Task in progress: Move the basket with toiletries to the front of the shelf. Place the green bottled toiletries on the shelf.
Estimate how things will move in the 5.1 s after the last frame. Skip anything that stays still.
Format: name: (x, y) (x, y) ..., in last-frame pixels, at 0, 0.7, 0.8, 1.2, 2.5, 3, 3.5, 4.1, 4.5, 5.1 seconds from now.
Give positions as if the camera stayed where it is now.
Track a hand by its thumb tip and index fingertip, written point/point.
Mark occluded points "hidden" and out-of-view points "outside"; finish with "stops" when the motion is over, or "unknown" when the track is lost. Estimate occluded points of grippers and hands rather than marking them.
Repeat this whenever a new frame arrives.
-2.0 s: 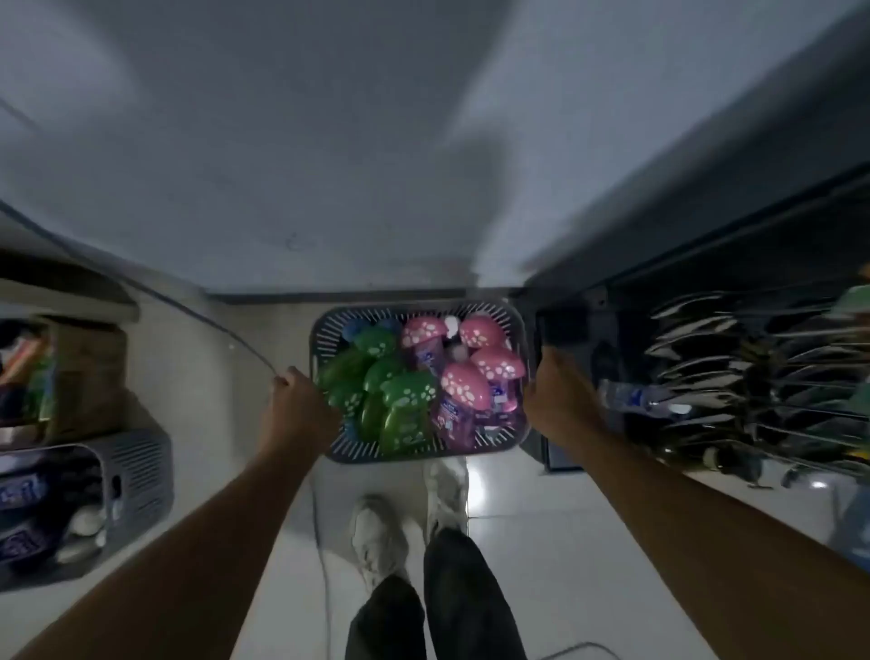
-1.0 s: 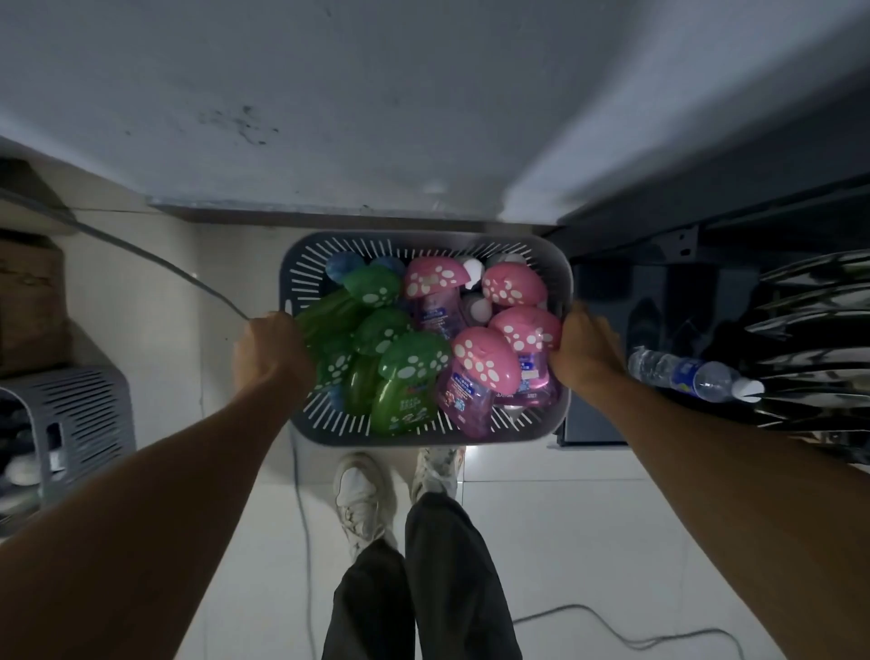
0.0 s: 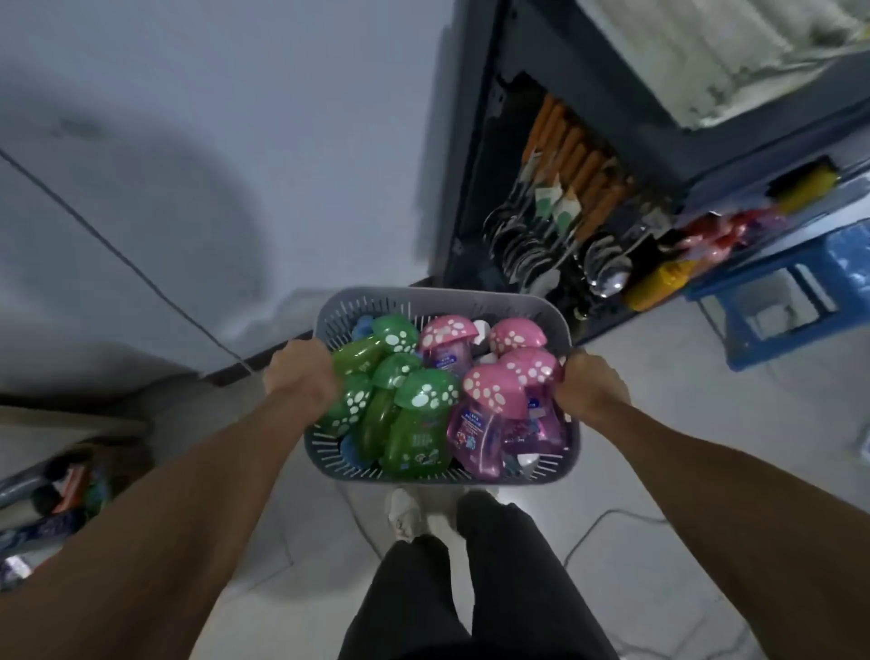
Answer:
gray plastic basket: (443, 385) (755, 443) (800, 442) outside outside outside outside stops
green mushroom-shaped bottle: (377, 344) (722, 370) (770, 366) outside outside outside outside outside outside outside
green mushroom-shaped bottle: (420, 420) (719, 462) (762, 458) outside outside outside outside outside outside outside
green mushroom-shaped bottle: (345, 404) (656, 408) (701, 400) (827, 336) outside outside outside stops
green mushroom-shaped bottle: (385, 397) (711, 424) (755, 418) outside outside outside outside outside stops
pink mushroom-shaped bottle: (485, 418) outside outside outside outside outside outside outside stops
pink mushroom-shaped bottle: (449, 343) (749, 398) (794, 399) outside outside outside outside outside stops
pink mushroom-shaped bottle: (533, 395) (838, 496) outside outside outside outside outside outside stops
pink mushroom-shaped bottle: (518, 336) (852, 432) outside outside outside outside outside outside stops
left hand: (323, 375)/(315, 371) (672, 377)/(660, 372) (720, 374)/(709, 365) (856, 308)/(849, 298) outside outside outside outside outside outside
right hand: (560, 380)/(568, 373) outside outside outside outside outside outside outside outside outside

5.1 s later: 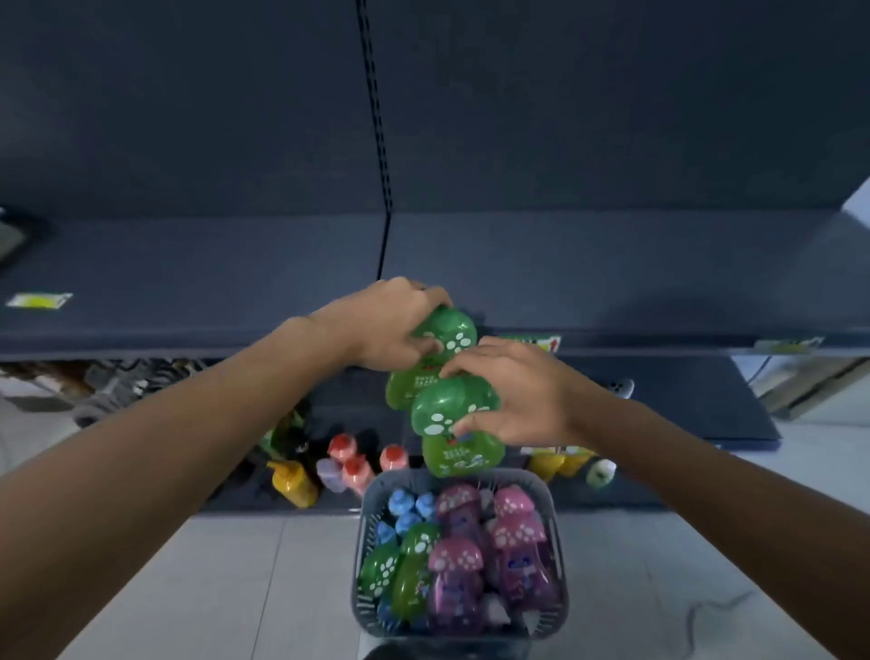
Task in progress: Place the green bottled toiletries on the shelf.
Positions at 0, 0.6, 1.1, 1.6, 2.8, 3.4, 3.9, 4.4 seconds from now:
green mushroom-shaped bottle: (430, 358) (434, 182) (422, 175) (434, 174) stops
green mushroom-shaped bottle: (458, 426) (462, 263) (440, 247) (438, 251) (432, 232) (443, 213) stops
left hand: (438, 345)/(446, 310) (433, 171)/(432, 144) (420, 178)/(425, 151) (429, 182)/(434, 155) (345, 212)/(362, 193) (357, 441)/(370, 422) (388, 572)/(386, 544) (379, 559)/(383, 543)
right hand: (452, 430)/(442, 371) (450, 222)/(454, 177) (425, 204)/(431, 172) (426, 207)/(431, 177) (420, 218)/(432, 181) (427, 433)/(431, 399) (422, 536)/(416, 508) (425, 552)/(406, 522)

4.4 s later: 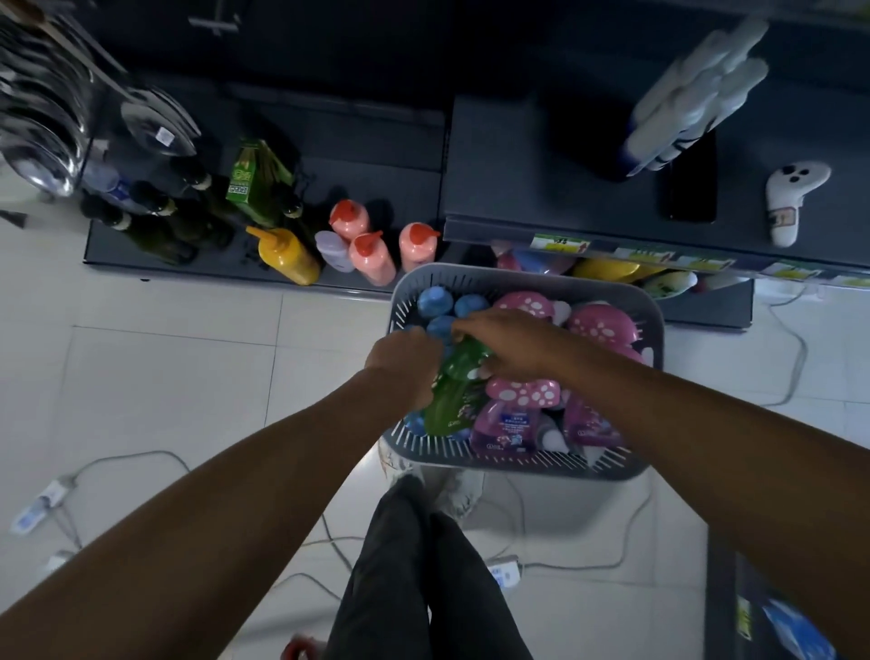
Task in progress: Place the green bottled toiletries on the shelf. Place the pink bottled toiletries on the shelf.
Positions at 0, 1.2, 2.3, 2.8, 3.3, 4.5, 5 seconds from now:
green mushroom-shaped bottle: (458, 386) hidden hidden hidden outside outside outside
pink mushroom-shaped bottle: (514, 414) (514, 414) (514, 414) (514, 414) (514, 414) (514, 414) (487, 402)
right hand: (479, 377)/(453, 337) outside unknown

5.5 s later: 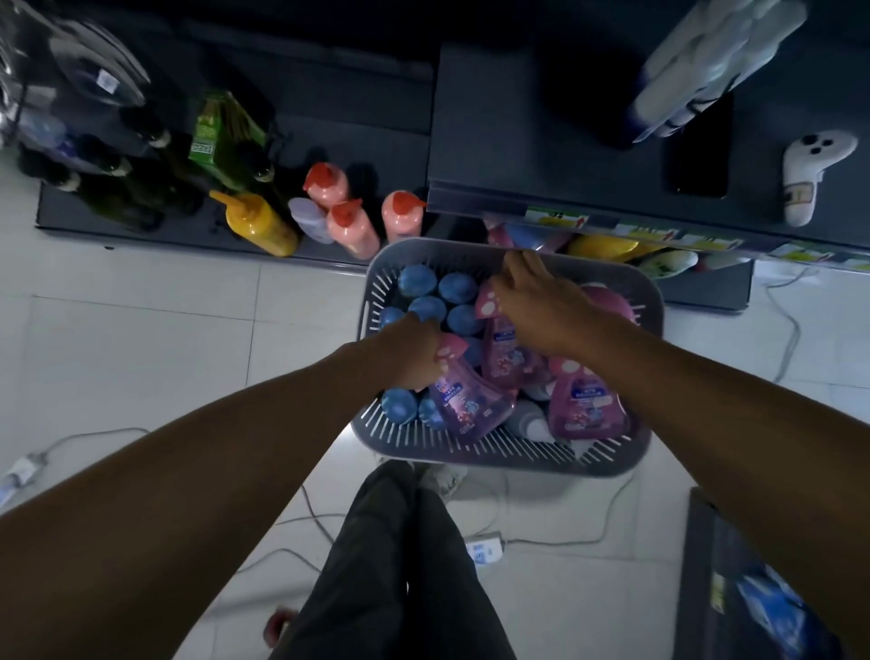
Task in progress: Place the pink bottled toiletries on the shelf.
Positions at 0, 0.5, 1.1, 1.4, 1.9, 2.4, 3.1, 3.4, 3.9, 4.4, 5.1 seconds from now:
pink mushroom-shaped bottle: (464, 389) (470, 383) (546, 277) (805, 66) hidden hidden outside outside outside outside outside
pink mushroom-shaped bottle: (503, 333) (513, 338) (661, 216) outside hidden hidden hidden hidden hidden hidden hidden
left hand: (447, 350)/(432, 329) (475, 357)/(467, 319) (571, 230)/(551, 184) unknown
right hand: (529, 317)/(507, 285) (500, 333)/(515, 317) (696, 173)/(718, 124) unknown

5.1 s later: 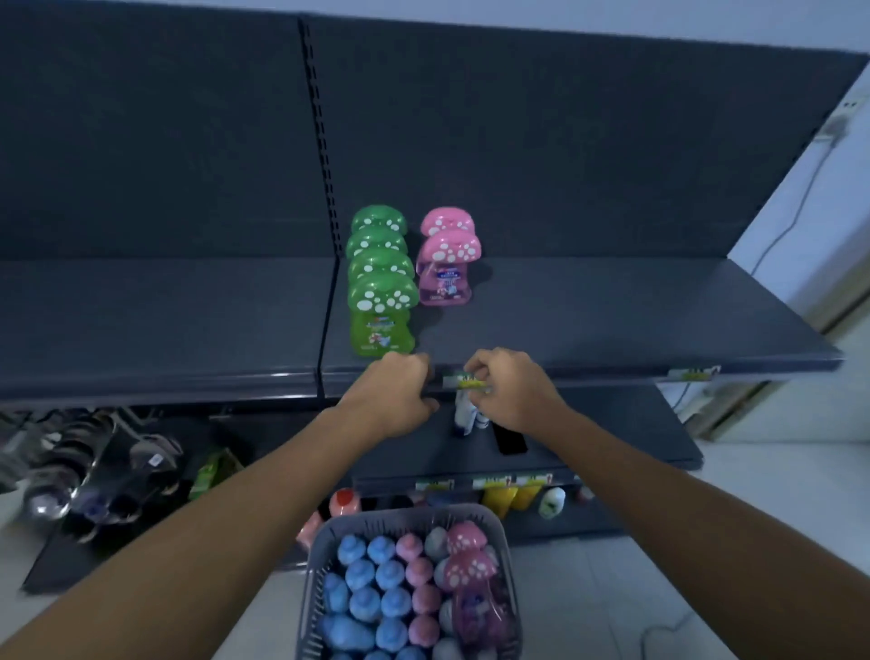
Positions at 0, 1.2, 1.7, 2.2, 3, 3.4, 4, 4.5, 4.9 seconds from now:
pink mushroom-shaped bottle: (476, 593) (470, 594) (431, 569) (433, 482) (465, 347) (461, 314) stops
pink mushroom-shaped bottle: (466, 539) (466, 545) (470, 527) (487, 457) (502, 298) (484, 270) (472, 258) stops
left hand: (435, 402)/(423, 380) (463, 589)/(453, 554) (430, 557)/(422, 530) (433, 473)/(426, 437) (469, 337)/(460, 289) (463, 296)/(459, 259) (469, 298)/(465, 260) stops
right hand: (476, 390)/(470, 371) (462, 538)/(466, 528) (459, 512)/(468, 496) (477, 442)/(488, 416) (500, 291)/(495, 257) (479, 270)/(471, 249) (473, 271)/(463, 244) (467, 269)/(461, 243) (478, 267)/(462, 232)

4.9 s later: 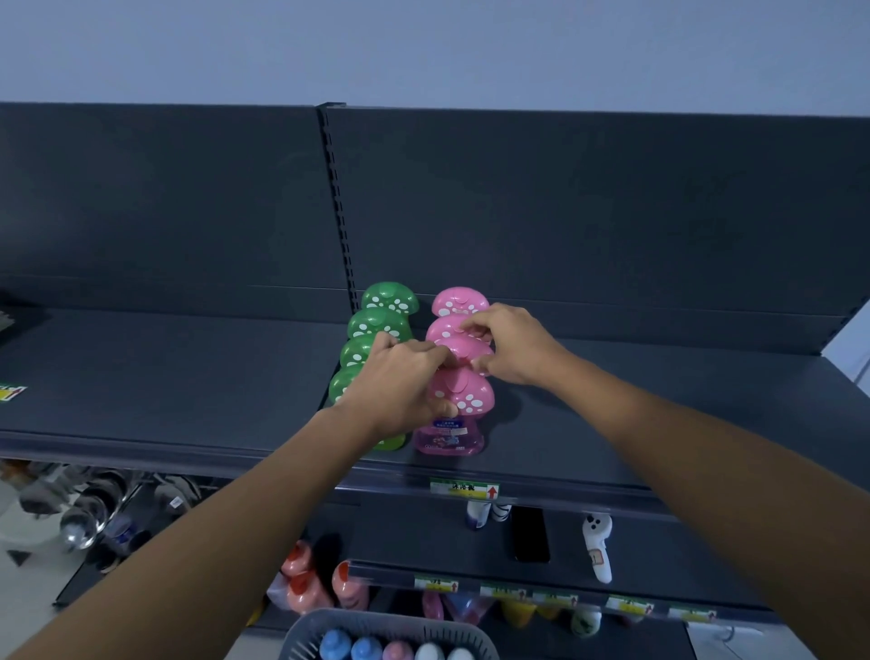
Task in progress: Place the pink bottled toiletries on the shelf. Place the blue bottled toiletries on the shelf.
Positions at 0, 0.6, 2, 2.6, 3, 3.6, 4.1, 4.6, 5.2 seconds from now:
small blue pump bottle: hidden hidden outside outside outside (359, 606) (431, 533) (551, 434) (534, 366)
small blue pump bottle: hidden hidden outside outside outside outside (494, 593) (606, 414) (562, 324)
left hand: (457, 407)/(454, 360) (409, 429)/(410, 387) outside outside outside (356, 592)/(365, 555) (432, 503)/(435, 489) (562, 401)/(557, 379) (541, 335)/(543, 324)
right hand: (475, 366)/(464, 324) (480, 389)/(466, 361) outside outside outside (423, 626)/(424, 605) (526, 545)/(524, 526) (610, 382)/(608, 371) (558, 308)/(557, 302)

